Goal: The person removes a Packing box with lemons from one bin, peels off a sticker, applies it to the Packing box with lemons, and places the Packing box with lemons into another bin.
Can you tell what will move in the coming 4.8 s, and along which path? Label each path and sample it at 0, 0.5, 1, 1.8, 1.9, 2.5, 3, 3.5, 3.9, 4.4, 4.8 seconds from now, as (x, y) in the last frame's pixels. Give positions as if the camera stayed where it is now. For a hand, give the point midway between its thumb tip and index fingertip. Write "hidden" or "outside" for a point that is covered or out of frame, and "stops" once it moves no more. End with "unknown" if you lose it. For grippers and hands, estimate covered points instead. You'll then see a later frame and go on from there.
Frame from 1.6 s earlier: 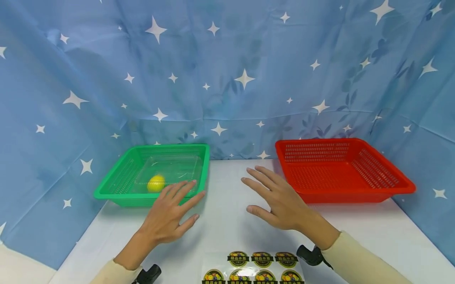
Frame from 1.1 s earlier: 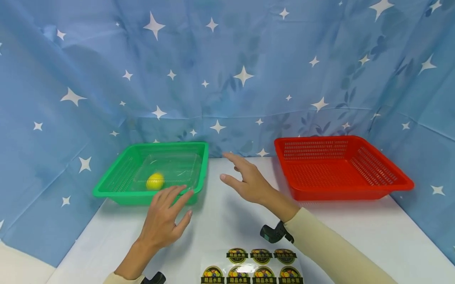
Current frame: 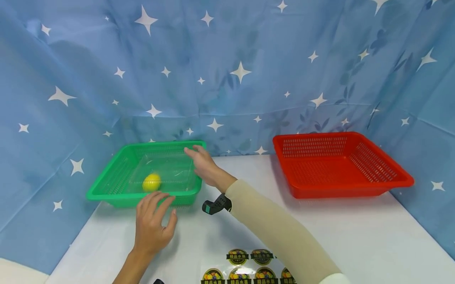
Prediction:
clear plastic packing box with a lemon: (164, 172) (164, 172) (164, 172) (159, 171) (159, 170) (155, 171) (151, 165) (153, 155) (164, 151) (198, 154) (219, 160)
left hand: (176, 205) (150, 201) (141, 199) stops
right hand: (192, 147) (187, 149) (189, 151) (191, 161) (190, 160) (183, 163) (184, 158) (188, 145) (203, 142) (235, 146) (256, 153)

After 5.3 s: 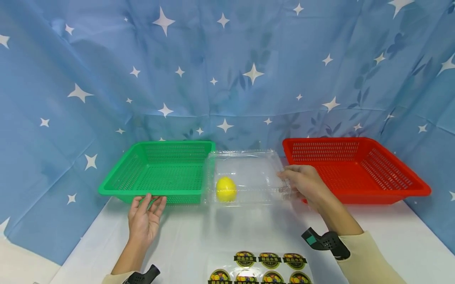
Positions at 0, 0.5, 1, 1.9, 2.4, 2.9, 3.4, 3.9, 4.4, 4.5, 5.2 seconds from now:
clear plastic packing box with a lemon: (246, 178) (252, 191) (252, 200) (255, 205) stops
left hand: (151, 195) (152, 195) (152, 195) (152, 194) (159, 198) (188, 210) (211, 234) (219, 246) (227, 255) (229, 259) (233, 265)
right hand: (283, 171) (291, 185) (292, 194) (291, 199) (293, 200) (297, 217) (296, 224) (295, 232) (291, 253) (286, 256) (250, 264)

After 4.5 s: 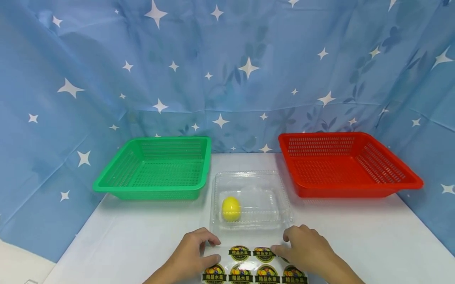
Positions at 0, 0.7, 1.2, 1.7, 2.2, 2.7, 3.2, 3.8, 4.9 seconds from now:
round black and yellow fruit sticker: (240, 252) (240, 252) (240, 252) (240, 252) (240, 259) (240, 259) (239, 261) (239, 252) (247, 210)
left hand: (224, 254) (229, 260) (228, 261) (228, 262) (228, 262) (230, 262) (231, 263) (234, 258) (243, 213)
right hand: (281, 251) (245, 259) (243, 258) (245, 257) (245, 258) (245, 258) (246, 257) (247, 251) (254, 208)

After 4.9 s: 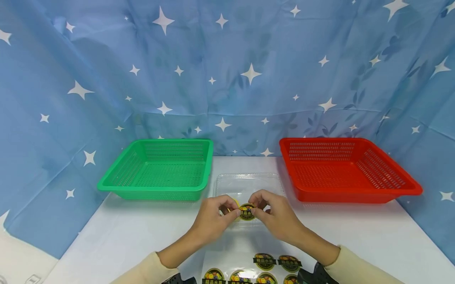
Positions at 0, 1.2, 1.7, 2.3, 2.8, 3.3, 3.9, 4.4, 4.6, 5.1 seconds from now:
round black and yellow fruit sticker: (247, 211) (250, 192) stops
left hand: (243, 214) (247, 192) (248, 194) (247, 195) (246, 194) (245, 193) (233, 189) (224, 196) (223, 199) (217, 210)
right hand: (254, 210) (259, 190) (259, 189) (256, 192) (257, 190) (256, 187) (255, 182) (265, 186) (273, 189) (295, 191)

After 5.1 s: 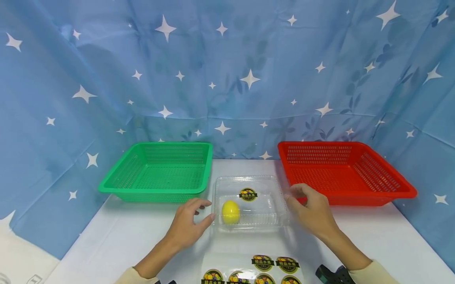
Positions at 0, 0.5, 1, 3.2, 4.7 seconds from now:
clear plastic packing box with a lemon: (250, 204) (250, 204) (250, 203) (255, 189) (316, 158)
round black and yellow fruit sticker: (248, 194) (248, 194) (248, 194) (252, 179) (311, 149)
left hand: (217, 211) (217, 206) (221, 201) (222, 189) (281, 158)
right hand: (293, 193) (329, 191) (350, 189) (357, 192) (362, 191)

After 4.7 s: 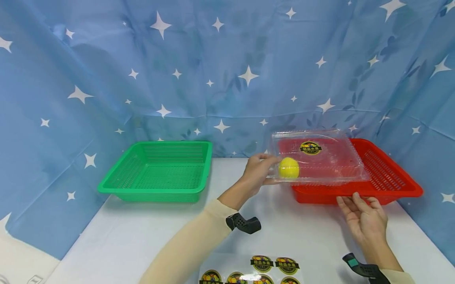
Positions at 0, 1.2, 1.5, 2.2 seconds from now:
clear plastic packing box with a lemon: (316, 157) (333, 164) (335, 166) (335, 169)
round black and yellow fruit sticker: (311, 148) (334, 160) (337, 161) (333, 161)
left hand: (281, 157) (313, 161) (311, 160) (320, 175)

